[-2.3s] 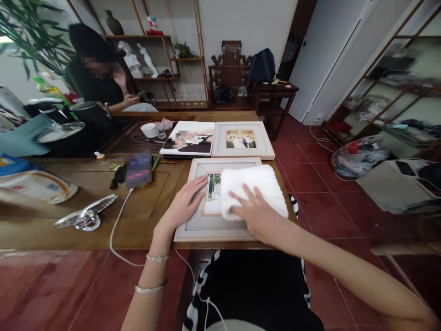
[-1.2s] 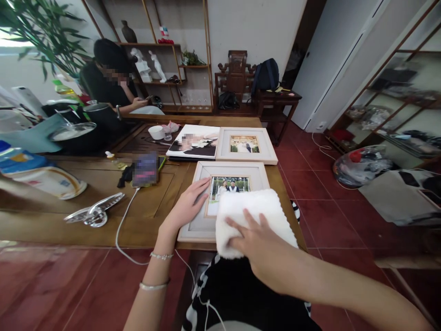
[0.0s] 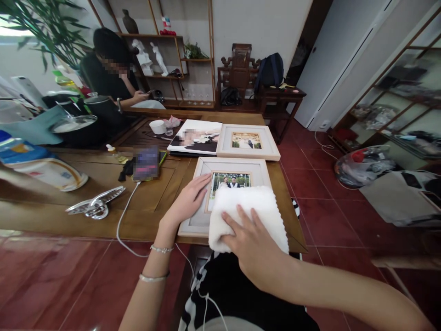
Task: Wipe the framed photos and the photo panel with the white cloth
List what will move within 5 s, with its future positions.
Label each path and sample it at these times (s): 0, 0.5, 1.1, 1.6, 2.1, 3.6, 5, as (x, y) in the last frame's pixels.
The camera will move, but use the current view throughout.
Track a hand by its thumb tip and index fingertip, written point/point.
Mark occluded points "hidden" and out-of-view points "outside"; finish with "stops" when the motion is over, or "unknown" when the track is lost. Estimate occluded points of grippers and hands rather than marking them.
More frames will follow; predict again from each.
folded white cloth: (247, 219) (242, 168) (240, 212) (234, 169) (225, 212) (252, 163) (260, 161)
left hand: (208, 188)/(216, 177) (208, 188)/(216, 177) (207, 188)/(215, 178) (205, 184)/(209, 169) (207, 185)/(212, 173) (210, 188)/(215, 179) (209, 188)/(215, 178)
right hand: (242, 252)/(221, 240) (232, 186)/(220, 180) (233, 238)/(215, 233) (218, 184)/(210, 179) (207, 238)/(203, 234) (256, 173)/(237, 172) (266, 174)/(245, 168)

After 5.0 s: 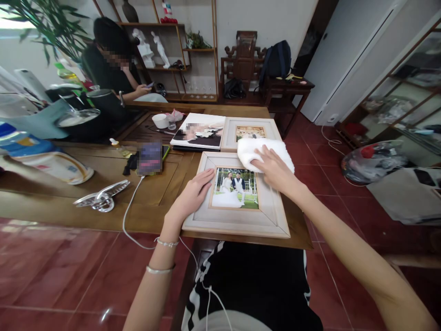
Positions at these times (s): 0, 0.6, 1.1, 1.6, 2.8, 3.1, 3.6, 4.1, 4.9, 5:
folded white cloth: (265, 156) (273, 221) (268, 158) (271, 208) (263, 229) (255, 186) (253, 163) (250, 222) (247, 192) (250, 212)
right hand: (272, 170)/(250, 163) (285, 254)/(249, 245) (266, 174)/(249, 161) (283, 236)/(251, 236) (263, 262)/(233, 253) (250, 206)/(231, 196) (246, 182)/(231, 174) (243, 254)/(221, 246) (241, 214)/(224, 209) (243, 242)/(226, 235)

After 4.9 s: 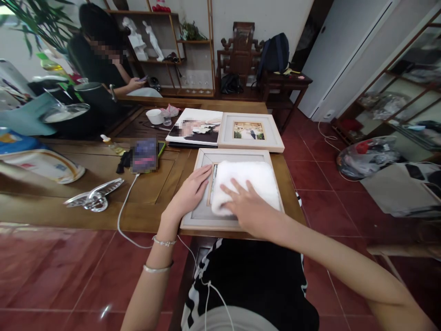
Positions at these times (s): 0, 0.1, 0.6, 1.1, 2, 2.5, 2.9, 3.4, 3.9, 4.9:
folded white cloth: (245, 188) (249, 209) (249, 174) (240, 173) (252, 150) (227, 190) (254, 197) (286, 181) (236, 146) (284, 143)
left hand: (209, 180)/(216, 169) (209, 180)/(216, 169) (209, 180)/(217, 169) (209, 180)/(218, 169) (207, 176)/(213, 162) (205, 176)/(211, 160) (208, 179)/(212, 165) (208, 179)/(214, 170) stops
right hand: (239, 211)/(222, 207) (242, 239)/(224, 233) (247, 193)/(226, 185) (234, 194)/(218, 189) (242, 168)/(230, 160) (210, 220)/(205, 215) (252, 224)/(238, 226) (299, 206)/(279, 212) (238, 162)/(222, 163) (277, 154)/(262, 152)

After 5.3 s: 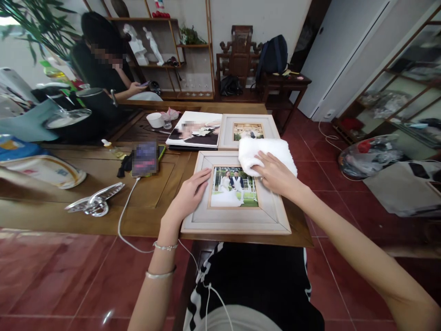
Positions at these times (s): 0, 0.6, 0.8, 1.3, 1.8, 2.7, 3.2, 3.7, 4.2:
folded white cloth: (267, 158) (276, 223) (272, 194) (267, 165) (279, 222) (267, 170) (274, 222) (266, 175) (270, 207)
right hand: (265, 174)/(249, 167) (284, 252)/(254, 242) (270, 216)/(249, 205) (255, 181)/(246, 174) (276, 255)/(255, 244) (247, 181)/(243, 181) (268, 251)/(255, 252) (263, 190)/(250, 192) (269, 233)/(256, 238)

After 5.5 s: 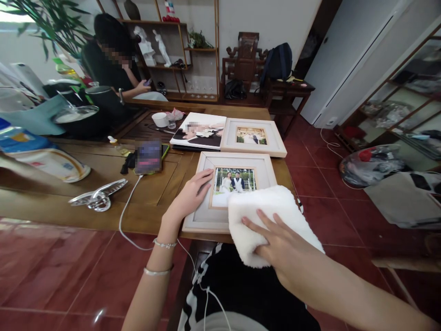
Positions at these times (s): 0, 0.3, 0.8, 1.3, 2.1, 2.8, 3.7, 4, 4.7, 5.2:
folded white cloth: (271, 225) (265, 181) (262, 184) (260, 220) (261, 200) (259, 158) (252, 183) (242, 164) (252, 219) (241, 164)
right hand: (279, 258)/(248, 251) (267, 199)/(246, 193) (261, 204)/(243, 198) (268, 252)/(234, 242) (261, 226)/(240, 222) (255, 175)/(238, 166) (253, 204)/(231, 195) (240, 179)/(222, 173) (254, 246)/(230, 244) (229, 178)/(219, 174)

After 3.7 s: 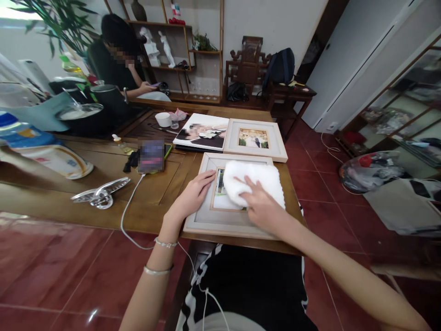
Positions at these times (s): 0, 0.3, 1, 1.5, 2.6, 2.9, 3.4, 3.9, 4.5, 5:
folded white cloth: (254, 185) (244, 166) (253, 220) (242, 166) (282, 201) (272, 127) (235, 158) (279, 168) (286, 227) (269, 161)
right hand: (254, 206)/(233, 197) (241, 180)/(223, 174) (254, 248)/(231, 245) (230, 179)/(221, 175) (299, 213)/(275, 219) (271, 149)/(255, 142) (233, 173)/(224, 173) (277, 180)/(265, 183) (294, 254)/(264, 249) (260, 172)/(250, 166)

